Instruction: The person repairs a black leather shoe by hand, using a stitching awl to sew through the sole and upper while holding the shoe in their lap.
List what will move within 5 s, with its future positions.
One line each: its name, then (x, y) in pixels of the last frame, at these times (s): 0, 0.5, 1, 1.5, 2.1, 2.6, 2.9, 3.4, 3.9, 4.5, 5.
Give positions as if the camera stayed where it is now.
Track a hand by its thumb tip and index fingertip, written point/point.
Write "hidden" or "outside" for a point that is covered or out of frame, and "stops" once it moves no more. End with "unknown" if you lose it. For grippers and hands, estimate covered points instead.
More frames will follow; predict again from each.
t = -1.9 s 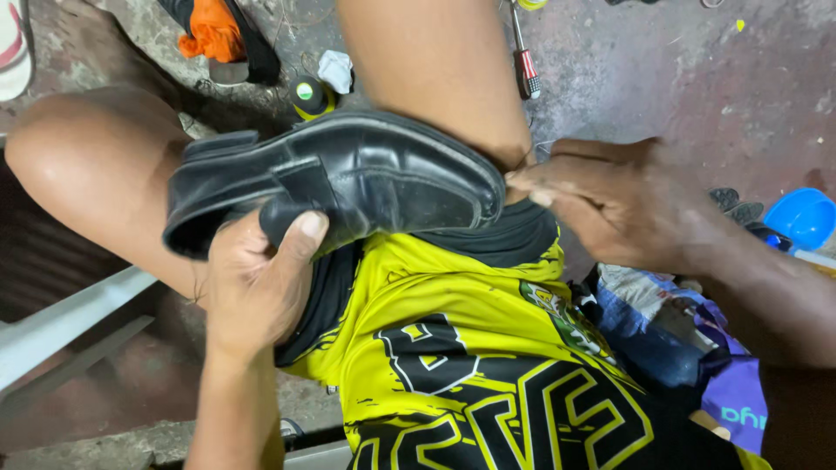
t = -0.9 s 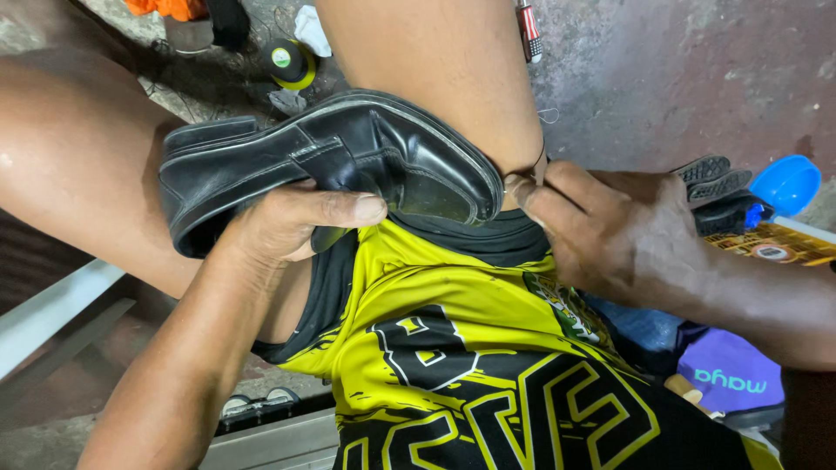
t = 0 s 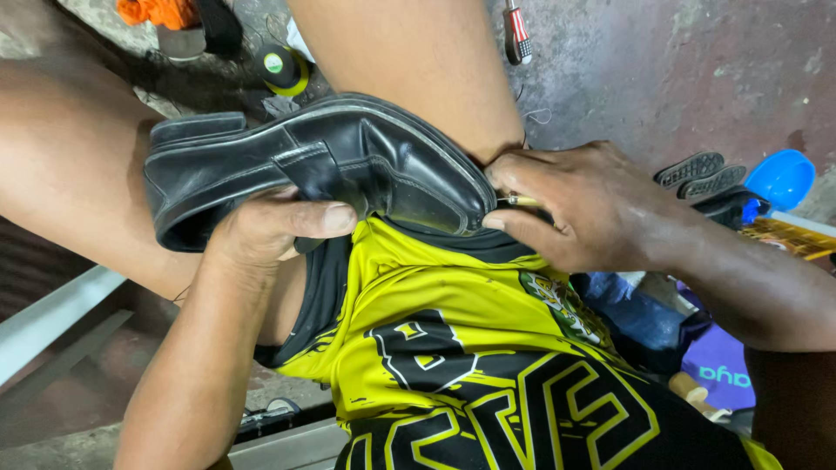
black leather loafer: (327, 159) (334, 162) (340, 160) (374, 168) (386, 171) (393, 166) (384, 175) (375, 183) (390, 185) (395, 172) (398, 183)
wooden-handled stitching awl: (525, 201) (538, 190) (547, 181) (651, 70) outside outside (539, 21) (592, 73) (598, 25) outside (595, 20)
left hand: (338, 216)/(360, 145) (340, 220)/(366, 143) (315, 193)/(357, 123) (249, 154)/(347, 110) (259, 189)/(362, 116) (267, 184)/(371, 113) (275, 214)/(370, 109) (325, 256)/(353, 145) (363, 271)/(371, 155) (347, 260)/(377, 139) (337, 273)/(385, 134)
right hand: (496, 221)/(505, 185) (506, 216)/(506, 184) (520, 215)/(508, 176) (619, 107)/(589, 71) (502, 113)/(495, 88) (498, 108)/(489, 88) (502, 146)/(495, 101) (530, 154)/(513, 110) (545, 107)/(524, 111) (545, 79)/(524, 100) (546, 108)/(520, 119)

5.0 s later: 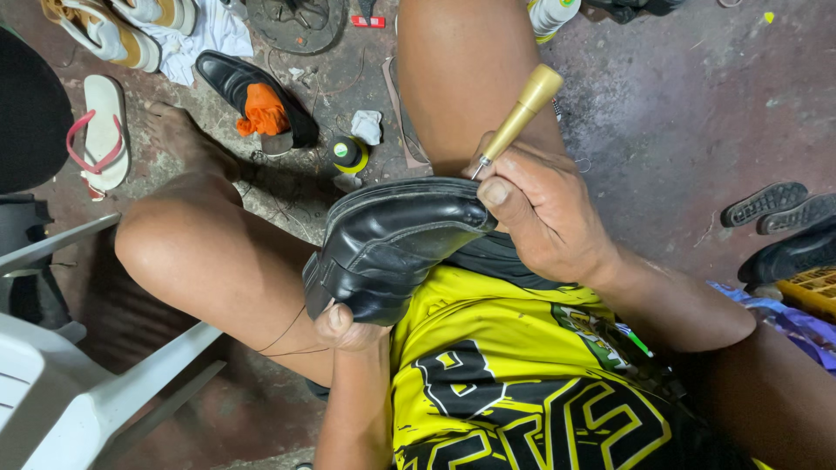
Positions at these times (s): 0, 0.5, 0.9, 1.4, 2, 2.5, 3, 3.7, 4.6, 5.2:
black leather loafer: (389, 244) (381, 249) (364, 253) (374, 234) (409, 224) (416, 206) (381, 232) (377, 230) (370, 235) (368, 237)
wooden-handled stitching awl: (517, 117) (524, 139) (533, 194) (529, 196) (559, 176) (594, 152) (558, 186) (518, 202) (495, 201) (494, 211)
black stitching thread: (285, 333) (285, 333) (285, 333) (285, 333) (262, 340) (341, 317) (319, 268) (459, 149) (449, 164) (457, 168)
left hand: (345, 313)/(385, 207) (332, 310)/(378, 206) (337, 303)/(377, 215) (362, 242)/(390, 217) (237, 357)/(229, 356) (337, 329)/(327, 330) (315, 284)/(325, 278) (394, 250)/(399, 223) stops
right hand: (486, 183)/(482, 188) (566, 169)/(512, 117) (536, 214)/(498, 192) (533, 211)/(506, 194) (547, 185)/(537, 180) (569, 168)/(552, 159) (528, 195)/(515, 191) (508, 210)/(497, 182) (486, 213)/(492, 192) (481, 222)/(487, 204)

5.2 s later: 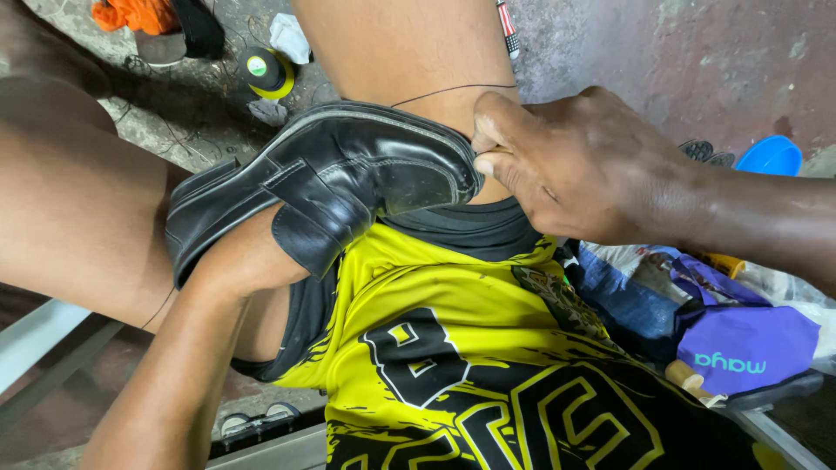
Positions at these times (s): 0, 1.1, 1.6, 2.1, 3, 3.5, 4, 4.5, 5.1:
black leather loafer: (324, 183) (339, 173) (339, 176) (358, 197) stops
wooden-handled stitching awl: (502, 151) (562, 122) (631, 78) (613, 111) (643, 14) (549, 166) (691, 126) (652, 168) (620, 203)
black stitching thread: (451, 89) (532, 134) (535, 120) (533, 132) (497, 168) (512, 144) (595, 184) (586, 117) (610, 206)
left hand: (357, 199)/(367, 163) (354, 215)/(357, 177) (321, 225)/(330, 195) (505, 218)/(484, 173) (494, 181)/(489, 131) (515, 156)/(536, 87) (588, 217)/(656, 62) (597, 218)/(640, 27) (616, 230)/(656, 21)
right hand: (483, 167)/(493, 142) (530, 178)/(584, 119) (569, 122)/(659, 89) (551, 148)/(641, 119) (612, 11)/(628, 15) (542, 164)/(519, 172) (607, 146)/(604, 142) (712, 10)/(717, 7) (595, 209)/(599, 160)

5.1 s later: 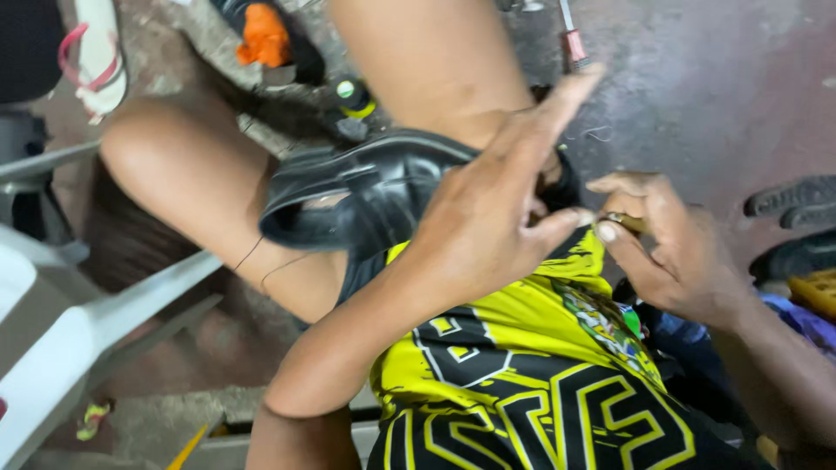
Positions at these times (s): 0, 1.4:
black leather loafer: (379, 189) (363, 212)
wooden-handled stitching awl: (624, 222) (547, 201)
black stitching thread: (585, 209) (245, 271)
left hand: (585, 226)/(584, 61) (336, 282)/(302, 265)
right hand: (601, 226)/(606, 182) (501, 234)/(509, 143)

